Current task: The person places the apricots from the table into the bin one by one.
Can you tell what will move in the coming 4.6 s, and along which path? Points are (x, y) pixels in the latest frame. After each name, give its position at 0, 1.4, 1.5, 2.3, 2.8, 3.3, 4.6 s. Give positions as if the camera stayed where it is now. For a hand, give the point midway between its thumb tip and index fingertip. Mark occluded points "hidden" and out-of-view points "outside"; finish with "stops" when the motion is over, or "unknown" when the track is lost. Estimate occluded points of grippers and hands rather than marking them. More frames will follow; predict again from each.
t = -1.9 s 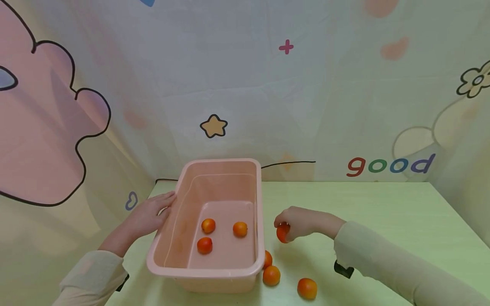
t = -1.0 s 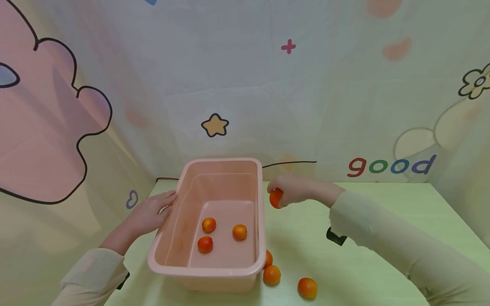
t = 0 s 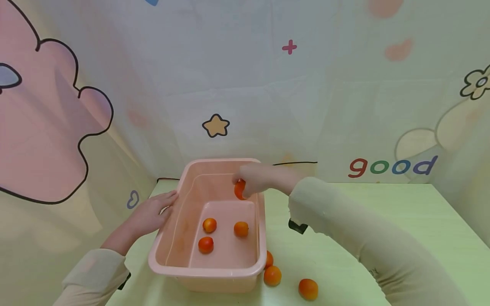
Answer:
red-orange apricot: (241, 190) (223, 232) (224, 236) (234, 246) (237, 254) stops
right hand: (243, 191) (224, 233) (225, 235) (235, 243) (230, 240) (232, 219) (271, 228)

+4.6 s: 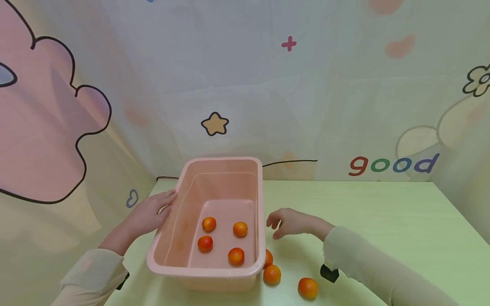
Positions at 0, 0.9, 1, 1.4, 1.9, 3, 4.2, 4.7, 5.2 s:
yellow-orange apricot: (268, 258) (268, 258) (268, 257) (268, 248) (273, 229) (270, 188) (223, 180) (210, 187) (208, 205)
right hand: (271, 227) (265, 252) (265, 253) (268, 245) (273, 227) (273, 189) (228, 182) (217, 189) (213, 206)

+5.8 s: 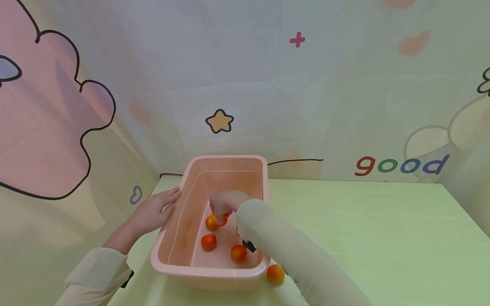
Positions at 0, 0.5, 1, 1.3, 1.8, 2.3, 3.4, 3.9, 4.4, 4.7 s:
yellow-orange apricot: (220, 218) (224, 224) (224, 251) stops

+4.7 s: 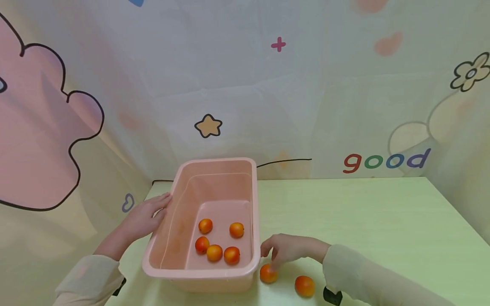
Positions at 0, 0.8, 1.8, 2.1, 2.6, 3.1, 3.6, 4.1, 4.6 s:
orange apricot: (268, 274) (268, 277) (272, 257) (273, 249) (277, 229) (271, 212) (258, 201) (235, 200) (218, 205)
right hand: (267, 257) (269, 270) (274, 251) (274, 243) (278, 228) (274, 211) (260, 202) (237, 202) (222, 207)

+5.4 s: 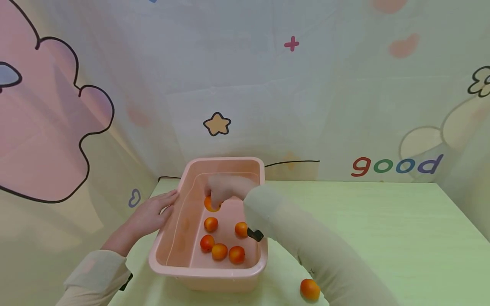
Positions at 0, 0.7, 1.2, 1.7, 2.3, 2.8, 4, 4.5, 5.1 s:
orange apricot: (212, 202) (213, 210) (218, 219) (223, 225) (229, 231) stops

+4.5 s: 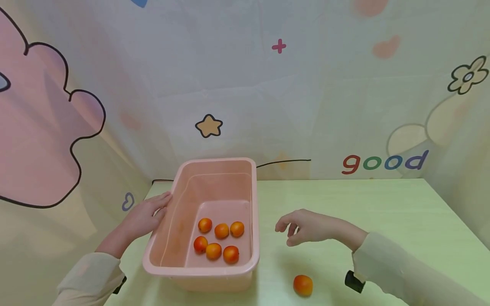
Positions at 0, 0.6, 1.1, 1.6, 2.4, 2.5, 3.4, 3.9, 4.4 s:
orange apricot with red blush: (303, 285) (303, 285) (303, 285) (303, 285) (302, 284) (302, 283) (298, 257) (292, 240) (283, 223)
right hand: (282, 233) (288, 248) (294, 258) (295, 268) (299, 276) (299, 275) (295, 251) (290, 235) (281, 221)

